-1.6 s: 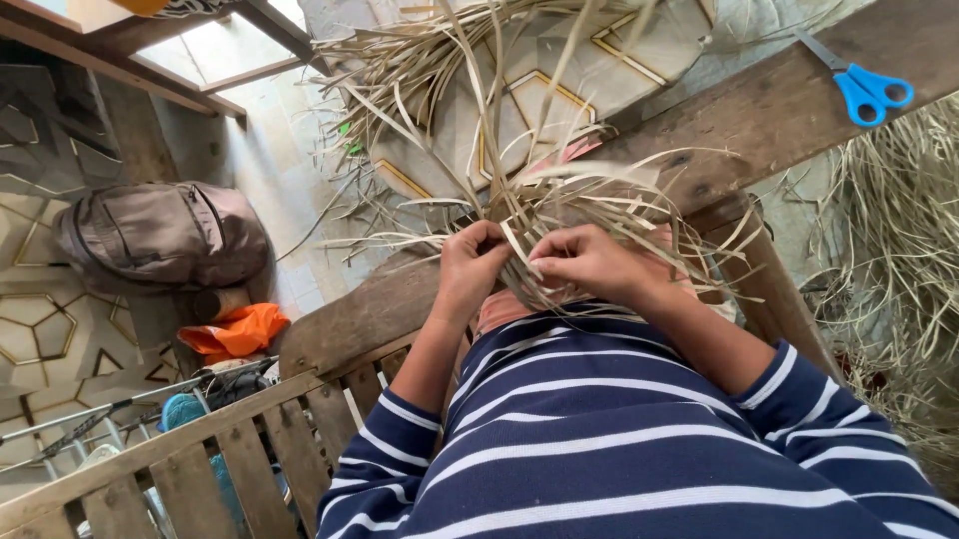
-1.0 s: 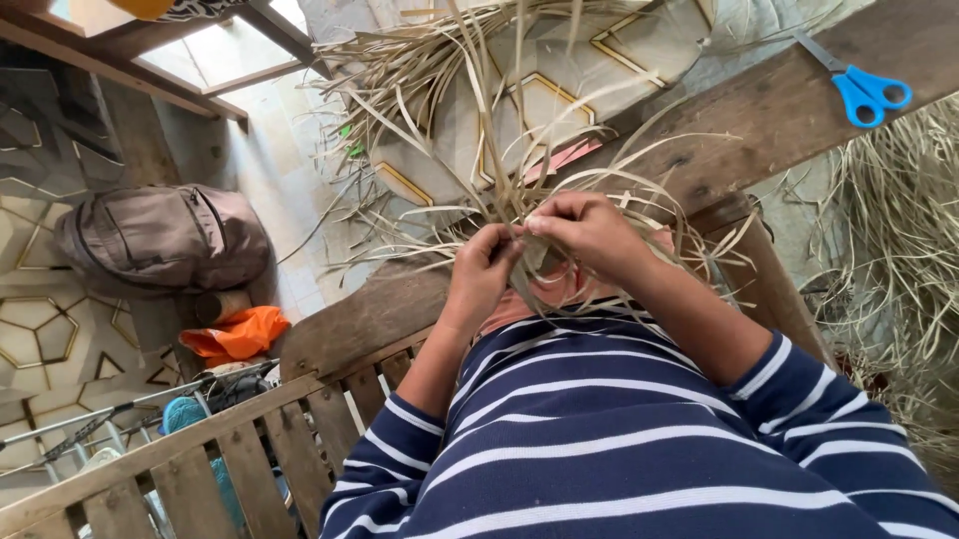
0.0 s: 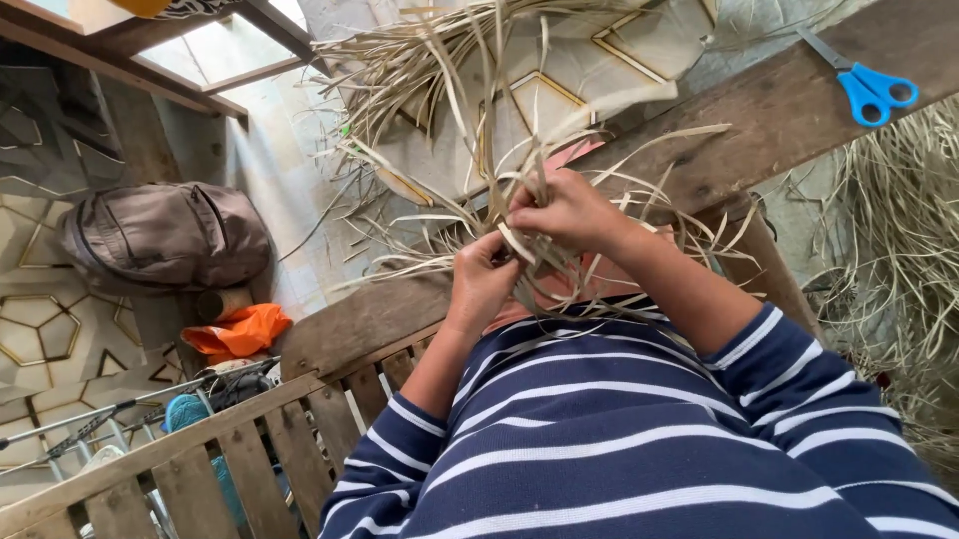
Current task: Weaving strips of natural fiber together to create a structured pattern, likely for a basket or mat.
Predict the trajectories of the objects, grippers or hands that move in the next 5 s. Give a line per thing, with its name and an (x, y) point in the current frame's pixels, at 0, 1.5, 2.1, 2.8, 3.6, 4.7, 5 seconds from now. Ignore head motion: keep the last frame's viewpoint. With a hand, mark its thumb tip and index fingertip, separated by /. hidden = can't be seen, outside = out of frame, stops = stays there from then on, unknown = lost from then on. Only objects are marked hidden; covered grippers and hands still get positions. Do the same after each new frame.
left hand: (533, 256)/(528, 248) (525, 248)/(524, 246) (538, 264)/(527, 263) (525, 256)/(518, 260) (515, 241)/(519, 236) (512, 240)/(516, 240) (521, 234)/(519, 234)
right hand: (511, 226)/(519, 224) (542, 274)/(547, 278) (539, 237)/(541, 219) (544, 270)/(547, 272) (530, 266)/(532, 265) (523, 234)/(528, 229) (551, 276)/(547, 258)

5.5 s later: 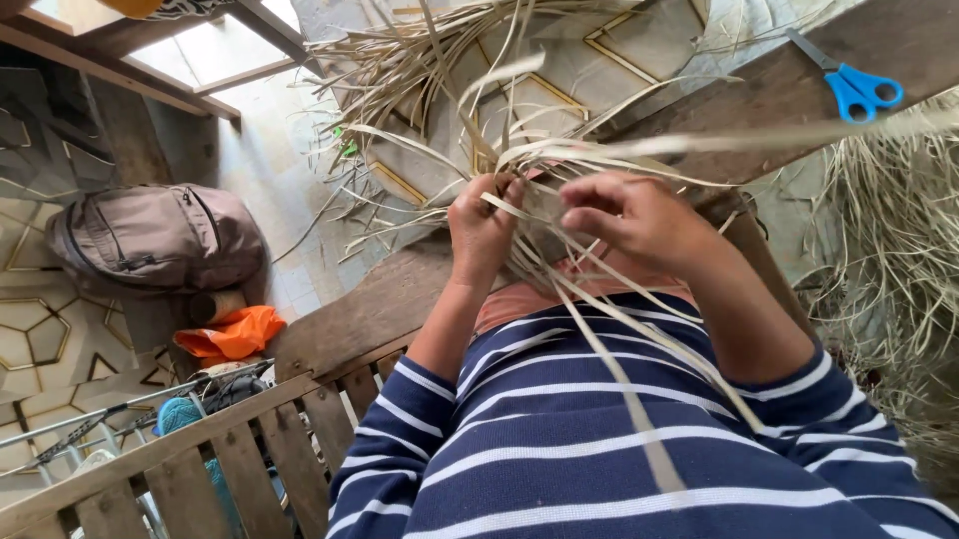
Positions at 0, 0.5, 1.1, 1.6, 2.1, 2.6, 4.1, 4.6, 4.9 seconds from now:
left hand: (520, 182)/(516, 185) (516, 164)/(520, 178) (422, 186)/(430, 173) (511, 256)/(514, 211) (538, 216)/(528, 221) (542, 217)/(537, 224) (547, 217)/(539, 224) (556, 233)/(543, 223) (558, 239)/(541, 231)
right hand: (569, 230)/(559, 214) (515, 273)/(524, 290) (531, 280)/(527, 292) (521, 293)/(531, 308) (542, 295)/(560, 290) (574, 194)/(575, 199) (529, 208)/(542, 211) (515, 191)/(526, 192) (513, 190)/(526, 182)

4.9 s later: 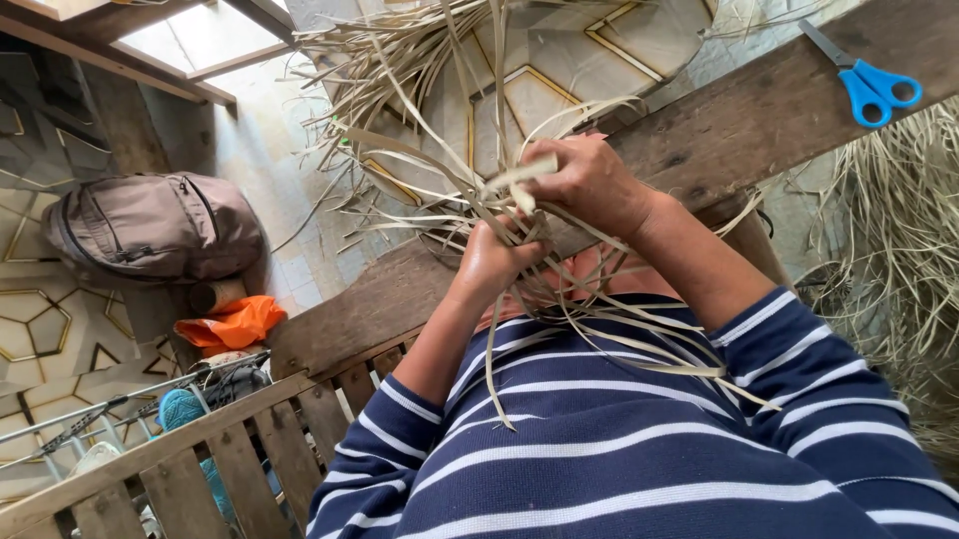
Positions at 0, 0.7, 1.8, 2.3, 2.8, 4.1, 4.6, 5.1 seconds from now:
left hand: (557, 247)/(539, 238) (525, 262)/(500, 255) (505, 248)/(508, 238) (515, 247)/(514, 235) (501, 250)/(509, 237) (528, 234)/(525, 228) (533, 253)/(521, 240) (535, 256)/(525, 244)
right hand: (510, 201)/(523, 191) (547, 233)/(549, 230) (531, 240)/(527, 244) (543, 231)/(536, 233) (538, 227)/(535, 232) (537, 235)/(526, 218) (513, 232)/(509, 225) (511, 212)/(512, 211)

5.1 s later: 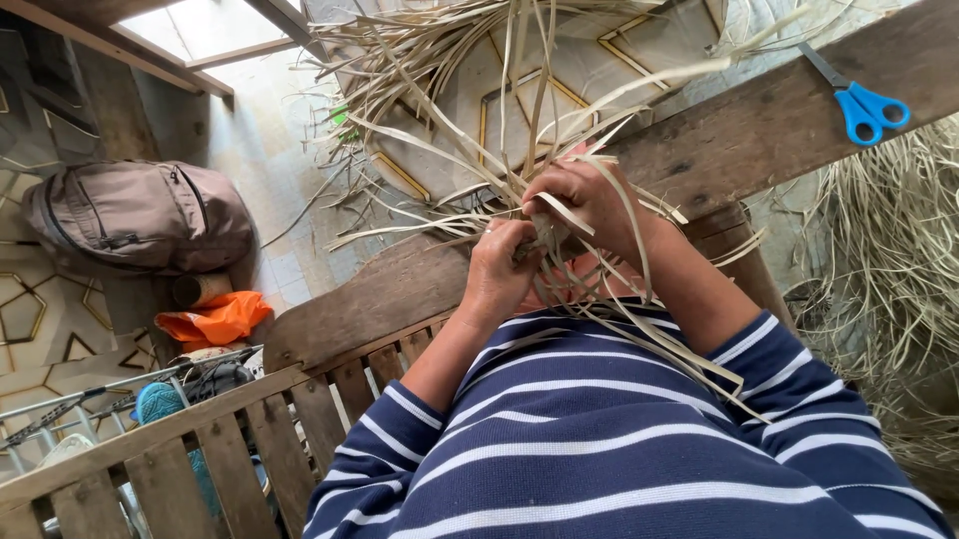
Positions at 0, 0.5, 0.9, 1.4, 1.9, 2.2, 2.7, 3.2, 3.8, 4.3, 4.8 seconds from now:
right hand: (527, 204)/(527, 203) (534, 215)/(526, 201) (547, 238)/(539, 233) (556, 253)/(553, 245) (542, 244)/(549, 237) (547, 238)/(550, 220) (539, 219)/(551, 219) (542, 217)/(553, 228) (556, 278)/(552, 261) (556, 255)/(568, 263) (541, 233)/(549, 232)

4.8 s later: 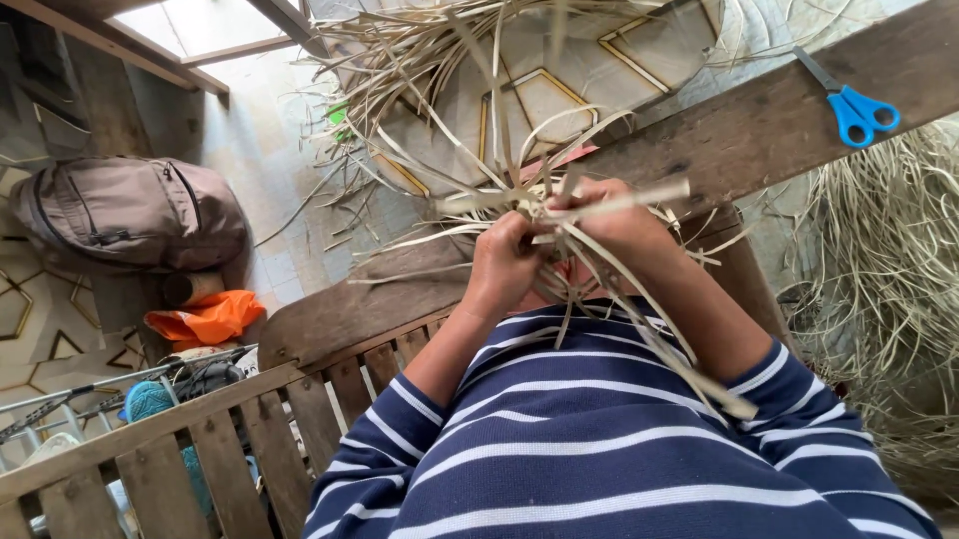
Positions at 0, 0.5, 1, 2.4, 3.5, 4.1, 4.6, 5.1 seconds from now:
left hand: (556, 247)/(546, 231) (551, 239)/(552, 230) (549, 228)/(546, 224) (536, 232)/(524, 232) (548, 231)/(541, 221) (536, 223)/(541, 211) (530, 216)/(539, 200) (539, 220)/(533, 213)
right hand: (543, 227)/(550, 226) (547, 213)/(545, 215) (550, 235)/(550, 219) (546, 232)/(556, 227) (534, 209)/(533, 199) (541, 247)/(549, 245) (543, 239)/(562, 235) (526, 192)/(534, 199)

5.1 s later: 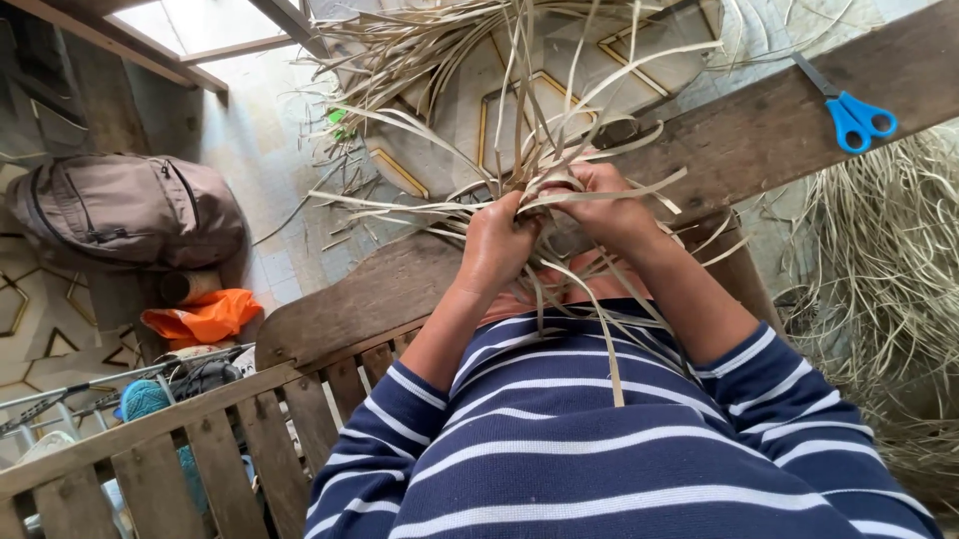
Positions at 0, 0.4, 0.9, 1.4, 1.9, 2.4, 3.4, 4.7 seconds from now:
partly woven straw basket with loose strips: (542, 228) (539, 223) (532, 224) (534, 225) (537, 227) (534, 228) (522, 231) (520, 234)
left hand: (538, 221)/(532, 214) (532, 212)/(528, 214) (522, 211)/(524, 198) (522, 219)/(522, 201) (535, 227)/(525, 220) (536, 240)/(528, 223) (510, 210)/(512, 203) (514, 200)/(513, 207)
right hand: (525, 193)/(534, 200) (555, 216)/(551, 201) (523, 195)/(521, 191) (536, 206)/(553, 209) (518, 187)/(525, 189) (513, 192)/(517, 188) (533, 252)/(536, 242) (512, 256)/(513, 226)

